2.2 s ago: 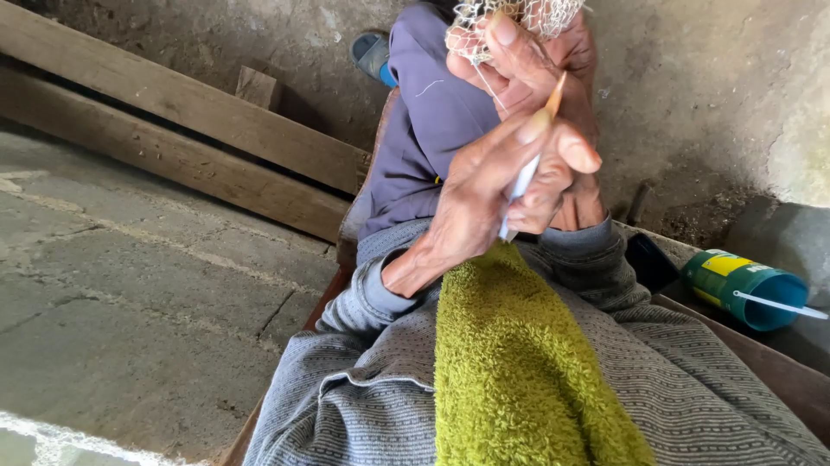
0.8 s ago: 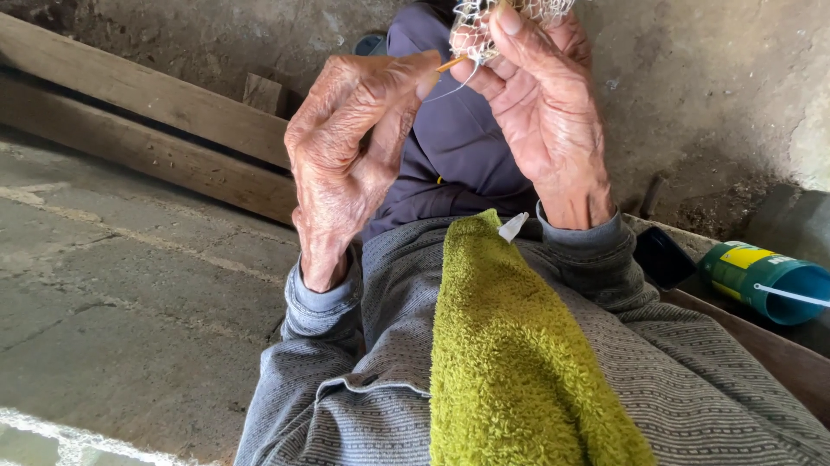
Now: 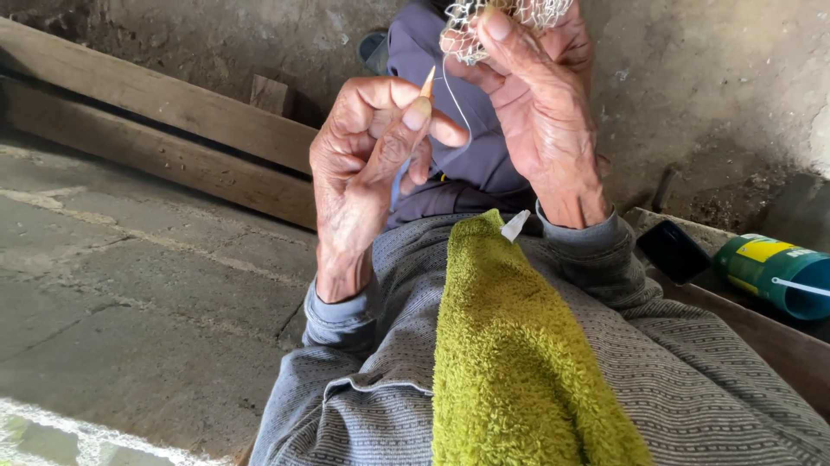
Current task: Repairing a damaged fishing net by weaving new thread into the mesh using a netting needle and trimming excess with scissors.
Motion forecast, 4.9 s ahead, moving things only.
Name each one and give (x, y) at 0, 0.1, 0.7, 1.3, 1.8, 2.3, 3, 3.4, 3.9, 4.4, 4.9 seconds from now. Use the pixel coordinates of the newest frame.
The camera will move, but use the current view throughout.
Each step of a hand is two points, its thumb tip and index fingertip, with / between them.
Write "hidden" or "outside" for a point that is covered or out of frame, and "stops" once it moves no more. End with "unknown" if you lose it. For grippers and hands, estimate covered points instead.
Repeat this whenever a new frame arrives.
white fishing net: (498, 16) (502, 17) (508, 19) (502, 20) (517, 18) (489, 8) outside outside (501, 4) (510, 7) (506, 11)
orange netting needle wound with white thread: (410, 140) (425, 108) (433, 65) (403, 86) (415, 64) (638, 235) (544, 198) (507, 203) (549, 189) (496, 174) (466, 88)
left hand: (422, 111)/(420, 108) (426, 114)/(427, 111) (408, 77)/(426, 58) (450, 74)/(449, 36) (497, 46)/(448, 4) (674, 391)/(737, 377) (398, 281)/(540, 153) (501, 185)/(553, 161) (550, 169)/(601, 148) (477, 194)/(506, 152) (457, 114)/(462, 94)
right hand: (490, 31)/outside (493, 32)/outside (485, 38)/(511, 6) (475, 45)/(498, 6) (476, 56)/outside (470, 41)/outside (484, 20)/outside (491, 20)/outside (503, 37)/(519, 3) (503, 42)/(514, 7) (496, 13)/outside

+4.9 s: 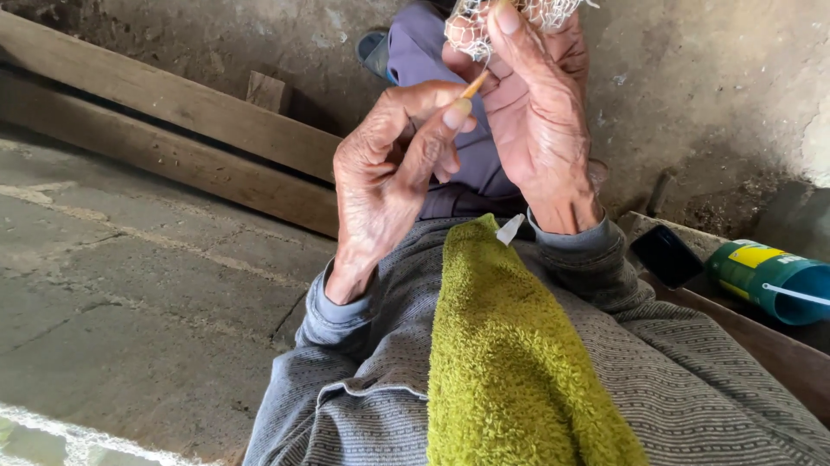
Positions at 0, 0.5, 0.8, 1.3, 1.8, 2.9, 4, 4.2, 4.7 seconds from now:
orange netting needle wound with white thread: (467, 93) (452, 76) (458, 76) (463, 80) (380, 55) hidden (426, 45) (423, 49) (456, 27)
left hand: (458, 119)/(463, 98) (444, 100)/(446, 78) (452, 91)/(458, 81) (454, 100)/(457, 73) (413, 50)/(436, 37) (385, 9)/(472, 29) (438, 64)/(463, 37) (448, 50)/(454, 31) (458, 42)/(454, 14)
right hand: (499, 17)/outside (501, 19)/(511, 9) (499, 22)/(515, 15) (507, 25)/outside (502, 26)/outside (493, 34)/(523, 17) (499, 34)/(518, 0) (485, 47)/outside (500, 17)/outside

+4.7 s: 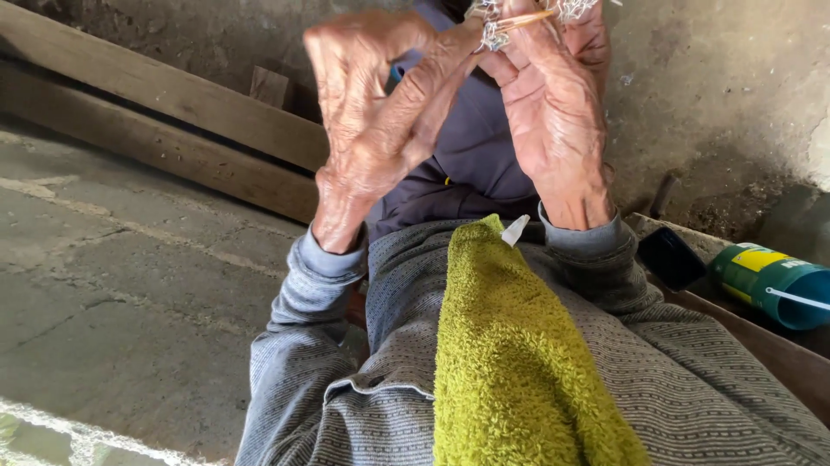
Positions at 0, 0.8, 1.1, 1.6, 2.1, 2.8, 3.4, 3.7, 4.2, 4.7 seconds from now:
white fishing net: (525, 13) (529, 11) (529, 9) (528, 9) (519, 13) (511, 24) (555, 16) (554, 15) (551, 20) (515, 22)
orange netting needle wound with white thread: (473, 32) (447, 24) (484, 24) (445, 27) (442, 31) (441, 37) hidden hidden hidden (517, 134)
left hand: (475, 48)/(473, 19) (479, 49)/(487, 19) (479, 47)/(460, 37) (482, 97)/(482, 82) (482, 78)/(480, 74) (491, 115)/(488, 97) (503, 56)/(538, 1) (497, 43)/outside (472, 15)/(479, 0) (460, 141)/(435, 217)
right hand: (515, 20)/outside (523, 11)/outside (528, 10)/outside (528, 8)/outside (528, 11)/(562, 3) (525, 14)/(562, 37) (513, 23)/(539, 17) (508, 28)/(536, 1) (500, 32)/outside (496, 19)/outside

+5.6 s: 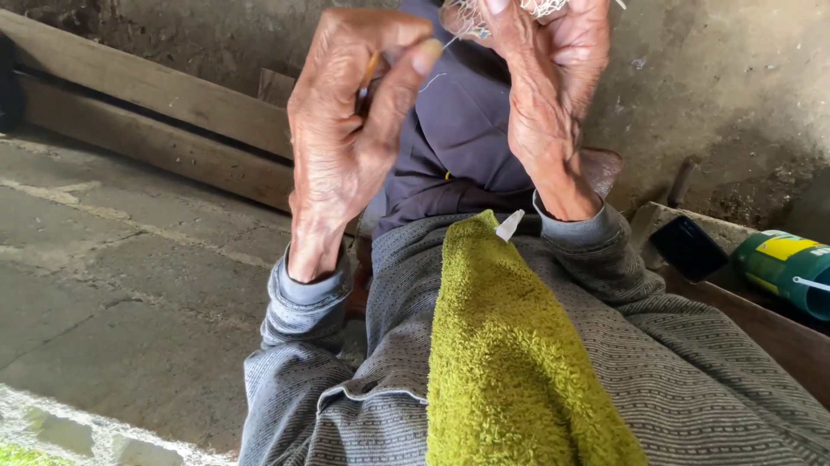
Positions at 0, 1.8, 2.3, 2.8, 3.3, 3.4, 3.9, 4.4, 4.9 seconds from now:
white fishing net: (508, 10) (502, 6) outside outside outside outside outside outside outside
orange netting needle wound with white thread: (367, 80) (373, 117) (411, 165) (394, 146) (399, 142) (403, 142) (399, 137) (357, 99) (385, 55)
left hand: (427, 54)/(423, 43) (426, 67)/(441, 77) (361, 68)/(420, 92) (359, 73)/(407, 102) (410, 93)/(428, 103) (441, 105)/(449, 104) (432, 94)/(451, 92) (309, 65)/(362, 77) (383, 75)/(383, 16)
right hand: outside outside outside (479, 12)/outside outside outside outside outside outside

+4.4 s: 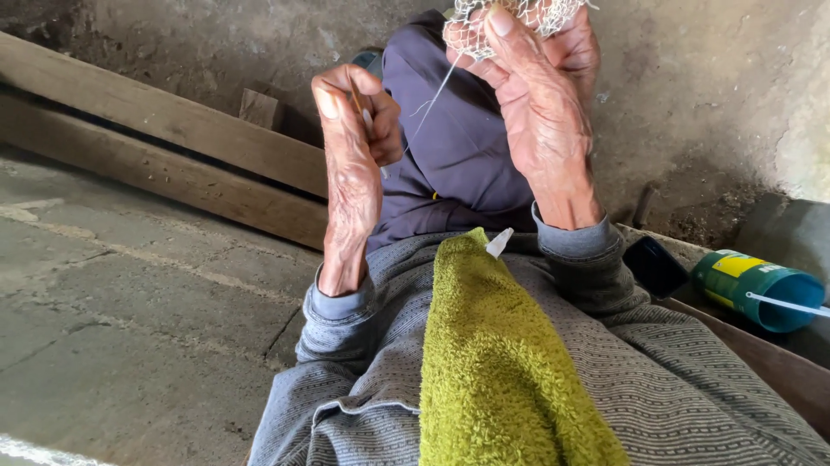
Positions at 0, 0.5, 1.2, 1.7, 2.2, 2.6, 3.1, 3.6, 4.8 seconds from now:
white fishing net: (514, 18) (504, 17) (502, 30) (498, 37) (494, 38) (492, 37) (493, 38) (499, 35) (522, 29)
orange netting needle wound with white thread: (367, 119) (402, 80) (434, 69) (412, 83) (434, 74) (437, 75) (436, 76) (431, 92) (471, 75)
left hand: (326, 85)/(370, 98) (398, 97)/(403, 44) (405, 80)/(426, 59) (396, 91)/(407, 73) (423, 84)/(429, 63) (420, 85)/(432, 63) (421, 80)/(431, 66) (458, 89)/(457, 67) (495, 71)/(513, 55)
right hand: (494, 25)/outside (493, 31)/(506, 2) (491, 36)/(521, 27) (486, 37)/(514, 23) (483, 41)/(508, 35) (485, 42)/(504, 37) (484, 42)/(504, 31) (483, 58)/(512, 16) (478, 86)/(504, 31)

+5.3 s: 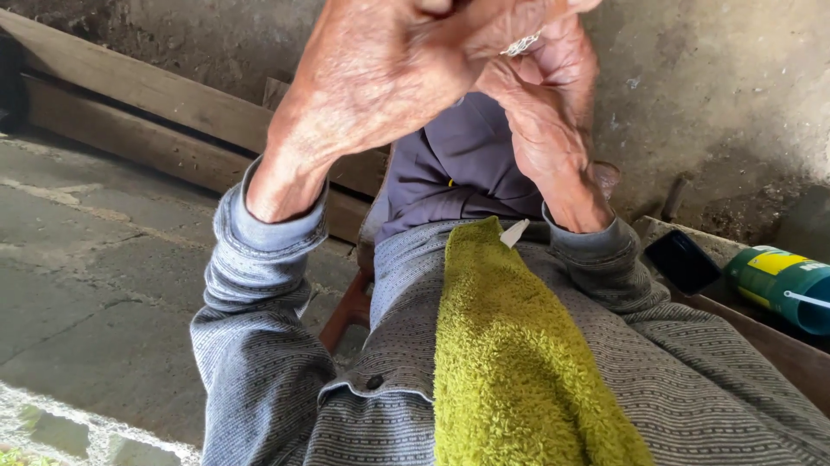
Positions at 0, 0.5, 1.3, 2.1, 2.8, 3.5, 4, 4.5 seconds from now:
white fishing net: (521, 44) (513, 33) (499, 13) (509, 20) (515, 26) (515, 26) (513, 29) (515, 33)
orange netting needle wound with white thread: (510, 45) (567, 30) (414, 94) (227, 24) (287, 30) (393, 83) (374, 71) (378, 72)
left hand: (565, 6)/(465, 66) (582, 54)/(604, 56) (443, 151)/(454, 117) (190, 32)/(179, 12) (250, 41)/(246, 18) (435, 69)/(453, 58) (410, 62)/(426, 49) (421, 72)/(434, 52)
right hand: (465, 57)/(486, 18) (521, 74)/(538, 25) (465, 57)/outside (477, 50)/(510, 1) (481, 55)/(518, 0) (489, 51)/(516, 19) stops

